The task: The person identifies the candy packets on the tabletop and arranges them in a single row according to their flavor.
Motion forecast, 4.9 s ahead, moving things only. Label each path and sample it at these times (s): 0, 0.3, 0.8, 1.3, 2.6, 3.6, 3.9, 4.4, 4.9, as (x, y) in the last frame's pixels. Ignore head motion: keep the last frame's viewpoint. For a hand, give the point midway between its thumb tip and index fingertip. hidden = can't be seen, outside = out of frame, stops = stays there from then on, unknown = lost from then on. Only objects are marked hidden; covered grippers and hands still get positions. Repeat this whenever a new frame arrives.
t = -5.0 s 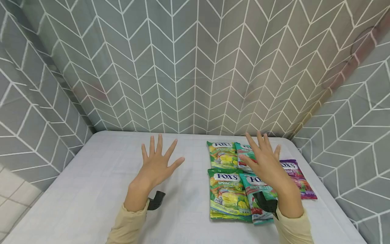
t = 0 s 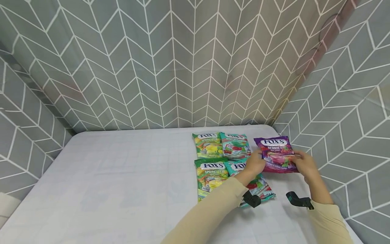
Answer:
purple Fox's berries candy packet: (277, 155) (269, 152) (245, 152) (228, 150) (179, 148) (117, 153) (110, 155) stops
left hand: (264, 159) (256, 153) (232, 154) (214, 155) (164, 155) (98, 158) (89, 161) stops
right hand: (294, 156) (285, 153) (260, 154) (243, 153) (192, 152) (130, 156) (122, 157) stops

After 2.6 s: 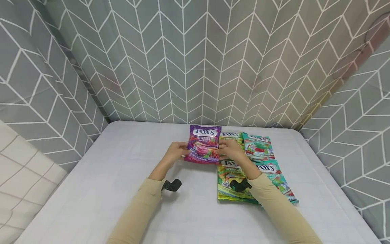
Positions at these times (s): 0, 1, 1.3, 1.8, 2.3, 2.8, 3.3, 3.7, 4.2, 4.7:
purple Fox's berries candy packet: (204, 144) (147, 143) (141, 144) stops
left hand: (188, 149) (130, 146) (122, 148) (121, 148) (122, 148) (119, 146) (146, 139) (185, 152) (209, 167) (216, 179)
right hand: (216, 148) (157, 146) (150, 147) (149, 149) (151, 149) (151, 152) (162, 158) (195, 161) (225, 173) (242, 180)

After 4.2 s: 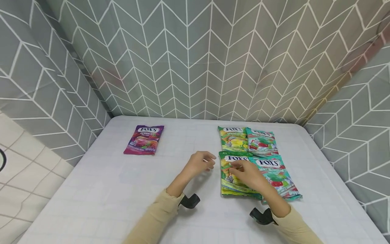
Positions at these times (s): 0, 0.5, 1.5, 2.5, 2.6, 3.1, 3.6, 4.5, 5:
left hand: (213, 163) (220, 175) (224, 179) (223, 177) (222, 177) (223, 176) (221, 176) stops
right hand: (230, 169) (247, 176) (255, 182) (253, 174) (253, 174) (251, 173) (250, 171) (249, 170) (247, 172)

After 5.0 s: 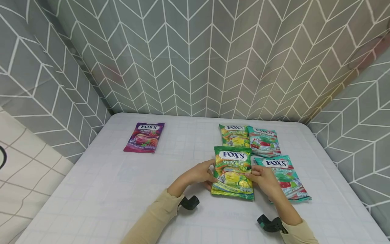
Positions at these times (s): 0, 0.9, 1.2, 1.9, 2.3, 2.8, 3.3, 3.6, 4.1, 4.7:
green and yellow Fox's candy packet: (233, 173) (204, 158) (193, 153) (177, 140) (174, 138) stops
left hand: (219, 174) (189, 164) (176, 158) (159, 146) (156, 143) (155, 142) (153, 146) (153, 147) (154, 147) (157, 141)
right hand: (248, 172) (218, 160) (207, 155) (189, 142) (184, 140) (183, 139) (184, 140) (185, 140) (185, 141) (193, 143)

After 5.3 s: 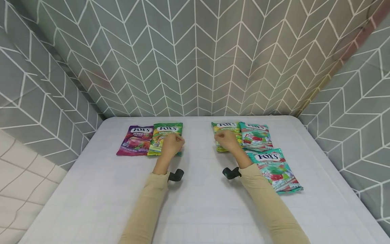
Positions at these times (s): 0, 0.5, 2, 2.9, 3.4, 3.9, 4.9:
green and yellow Fox's candy packet: (227, 136) (227, 136) (228, 138) (223, 141) (222, 141) (217, 141) (195, 138)
left hand: (183, 142) (211, 143) (212, 139) (209, 143) (207, 145) (202, 145) (182, 137)
right hand: (215, 136) (229, 138) (240, 139) (236, 139) (232, 141) (227, 141) (206, 136)

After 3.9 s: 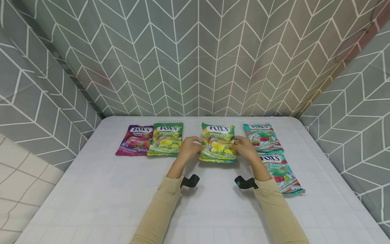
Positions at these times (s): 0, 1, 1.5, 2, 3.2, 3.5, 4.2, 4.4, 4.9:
green and yellow Fox's candy packet: (218, 142) (197, 139) stops
left hand: (204, 146) (183, 138) (181, 140) (181, 140) (183, 140) (182, 139) (206, 138) (221, 146) (250, 173)
right hand: (229, 142) (207, 137) (206, 137) (205, 139) (203, 135) (204, 136) (222, 148) (236, 150) (276, 162)

